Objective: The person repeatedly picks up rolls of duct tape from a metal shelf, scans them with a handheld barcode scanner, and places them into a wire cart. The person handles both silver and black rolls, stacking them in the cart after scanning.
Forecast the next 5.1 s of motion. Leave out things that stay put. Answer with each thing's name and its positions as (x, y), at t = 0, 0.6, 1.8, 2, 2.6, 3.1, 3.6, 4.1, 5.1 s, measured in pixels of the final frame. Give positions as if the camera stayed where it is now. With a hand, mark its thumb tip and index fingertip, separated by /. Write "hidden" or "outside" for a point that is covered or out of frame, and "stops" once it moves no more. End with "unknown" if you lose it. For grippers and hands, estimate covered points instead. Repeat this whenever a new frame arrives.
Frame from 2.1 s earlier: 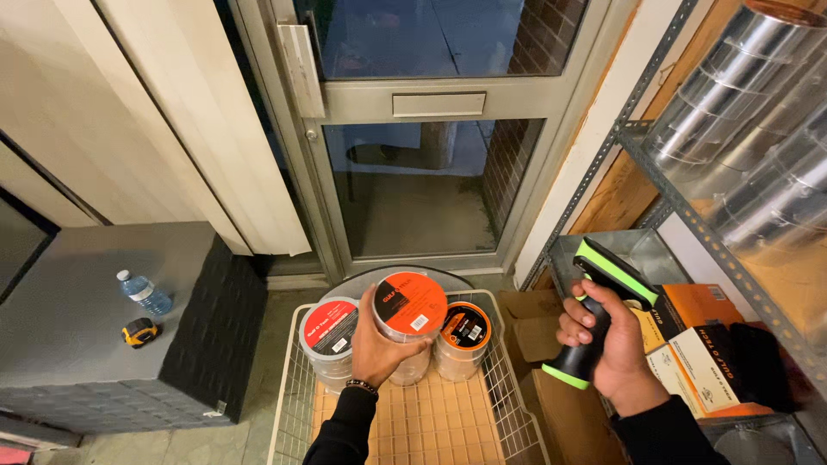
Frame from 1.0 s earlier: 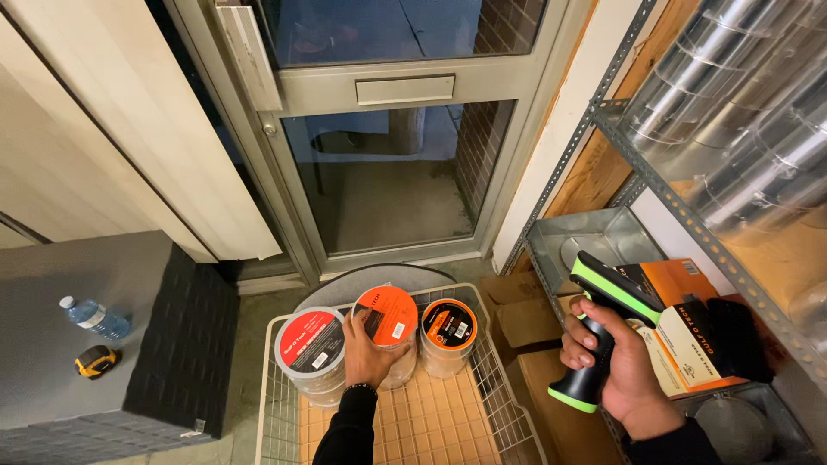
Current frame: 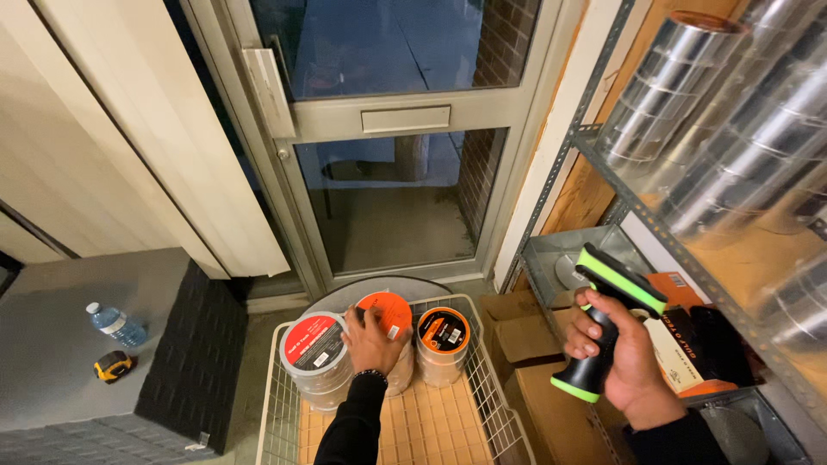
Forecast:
black and green barcode scanner: (605, 314) outside outside outside outside (575, 318) (549, 322) (564, 300) (620, 303)
silver tape roll with orange label: (384, 319) (405, 336) stops
silver tape roll with orange label: hidden outside outside outside (581, 269) (426, 306) (410, 319) (404, 314) (381, 306)
left hand: (411, 335)/(375, 311) (647, 267)/(635, 271) outside outside (586, 323)/(536, 223) (450, 349)/(389, 277) (434, 357)/(389, 289) (431, 352)/(370, 288) (406, 326)/(352, 298)
right hand: (587, 296)/(584, 303) outside outside outside outside (551, 341)/(534, 331) (525, 348)/(531, 346) (529, 312)/(532, 319) (600, 286)/(597, 296)

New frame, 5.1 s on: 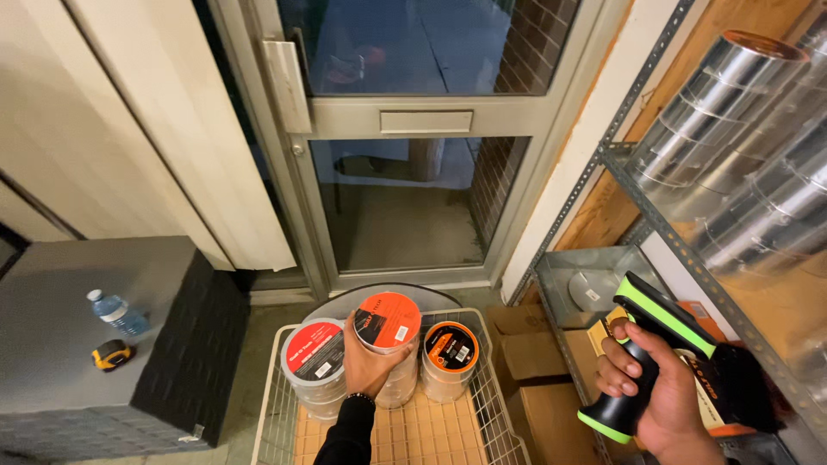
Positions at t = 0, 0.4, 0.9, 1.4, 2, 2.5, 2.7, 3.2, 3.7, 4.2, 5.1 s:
black and green barcode scanner: (649, 351) (645, 358) (669, 354) outside outside outside outside outside outside (640, 362) (636, 337)
silver tape roll with orange label: (386, 324) (389, 326) (391, 328) (410, 351) stops
silver tape roll with orange label: outside outside outside outside outside outside outside outside (568, 325) (452, 332) (435, 334)
left hand: (411, 349)/(356, 312) (413, 351)/(356, 313) (413, 359)/(353, 314) (504, 316)/(501, 322) outside outside outside outside (592, 392)/(539, 282) (472, 384)/(431, 299) (463, 381)/(411, 295)
right hand: (627, 331)/(623, 341) (623, 338)/(620, 347) (649, 333)/(643, 343) outside/(816, 383) outside outside outside outside outside (612, 376)/(616, 388) (597, 347)/(589, 347)

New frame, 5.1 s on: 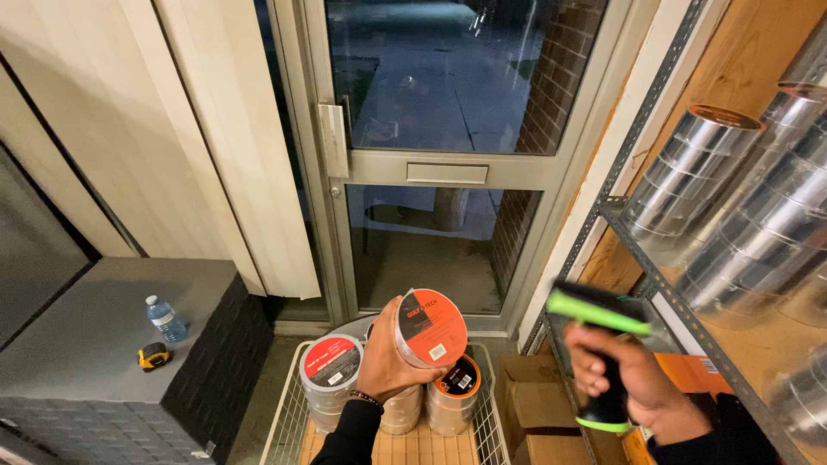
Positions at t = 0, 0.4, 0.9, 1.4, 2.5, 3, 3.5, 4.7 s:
black and green barcode scanner: (600, 342) (621, 329) (623, 335) (618, 330) outside outside outside (642, 367)
silver tape roll with orange label: (429, 329) (401, 316) (395, 320) (396, 330) (411, 339) stops
silver tape roll with orange label: hidden hidden hidden hidden hidden outside outside (475, 317)
left hand: (449, 371)/(412, 295) (424, 343)/(385, 293) (416, 341)/(383, 307) (420, 356)/(365, 320) (654, 328)/(658, 330) outside outside (484, 361)/(451, 282)
right hand: (566, 349)/(561, 351) (602, 310)/(597, 320) (602, 318)/(598, 327) (596, 316)/(593, 325) outside outside outside (608, 367)/(620, 378)

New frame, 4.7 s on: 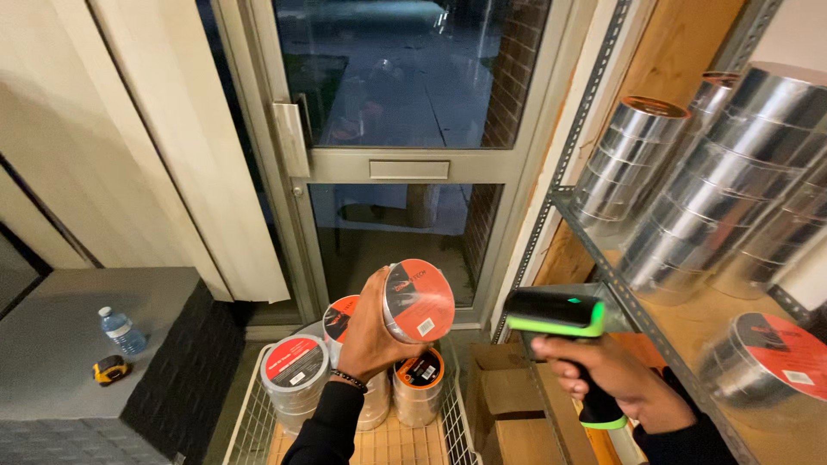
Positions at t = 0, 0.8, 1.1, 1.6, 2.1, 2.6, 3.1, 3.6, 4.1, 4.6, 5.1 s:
black and green barcode scanner: (569, 338) (528, 338) (542, 314) (517, 315) (502, 312) (518, 305) (647, 330) outside outside outside (788, 388)
silver tape roll with orange label: (417, 302) (396, 307) (375, 301) (344, 299) (347, 305) (349, 310) (365, 316) stops
silver tape roll with orange label: (779, 355) (779, 355) (779, 355) (779, 355) (779, 355) (779, 355) (779, 355) (779, 355) (772, 359) (757, 350) (553, 328)
left hand: (428, 344)/(394, 270) (414, 350)/(370, 277) (397, 340)/(359, 278) (366, 322)/(328, 286) (370, 331)/(327, 295) (372, 340)/(314, 303) (380, 309)/(371, 297) (692, 359)/(676, 339) outside/(772, 325) (816, 418)/(763, 315) (574, 382)/(542, 294)
right hand: (539, 341)/(551, 351) (502, 351)/(510, 363) (520, 302)/(518, 312) (501, 297)/(497, 310) (485, 298)/(484, 309) (501, 290)/(498, 302) (625, 308)/(619, 321) outside outside outside (772, 366)/(748, 378)

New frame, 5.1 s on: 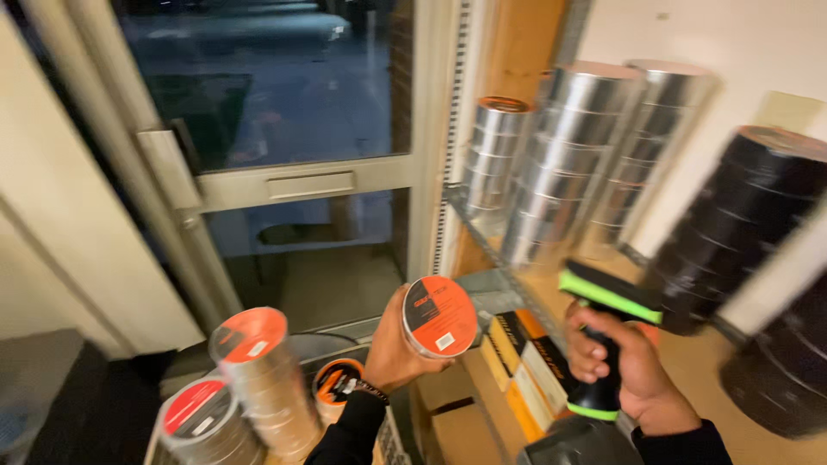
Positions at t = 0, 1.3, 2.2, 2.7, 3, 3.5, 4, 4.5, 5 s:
black and green barcode scanner: (605, 328) (395, 332) (421, 319) (414, 317) (417, 315) (426, 319) (484, 322) (733, 365) outside
silver tape roll with orange label: (439, 316) (287, 331) (245, 325) stops
left hand: (450, 363)/(417, 287) (303, 368)/(235, 310) (264, 337)/(211, 318) (270, 342)/(195, 328) (257, 339)/(202, 320) (224, 326)/(202, 316) (333, 309)/(331, 312) (539, 320)/(523, 337) (640, 367)/(590, 286)
right hand: (593, 313)/(578, 326) (370, 353)/(381, 356) (397, 314)/(399, 325) (390, 312)/(390, 325) (394, 309)/(392, 321) (402, 311)/(402, 322) (460, 320)/(461, 330) (704, 343)/(691, 343) outside

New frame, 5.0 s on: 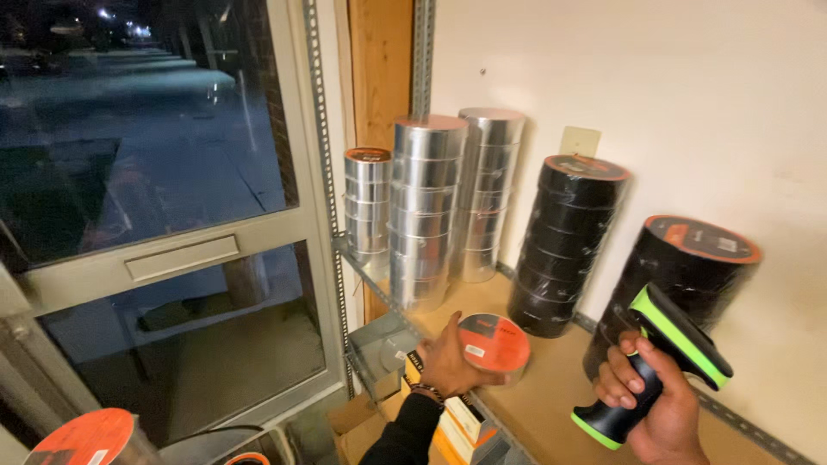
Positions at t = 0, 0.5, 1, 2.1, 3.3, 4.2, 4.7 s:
black and green barcode scanner: (656, 366) (671, 361) (660, 375) (646, 372) (293, 435) outside outside
silver tape roll with orange label: (492, 346) (493, 341) (495, 329) (473, 320) outside outside outside
left hand: (508, 377)/(462, 309) (513, 374)/(475, 324) (514, 373)/(479, 297) (498, 361)/(435, 295) outside outside outside
right hand: (638, 344)/(630, 353) (649, 341)/(642, 351) (629, 370)/(624, 378) (622, 359)/(616, 372) (279, 434)/(282, 446) outside outside

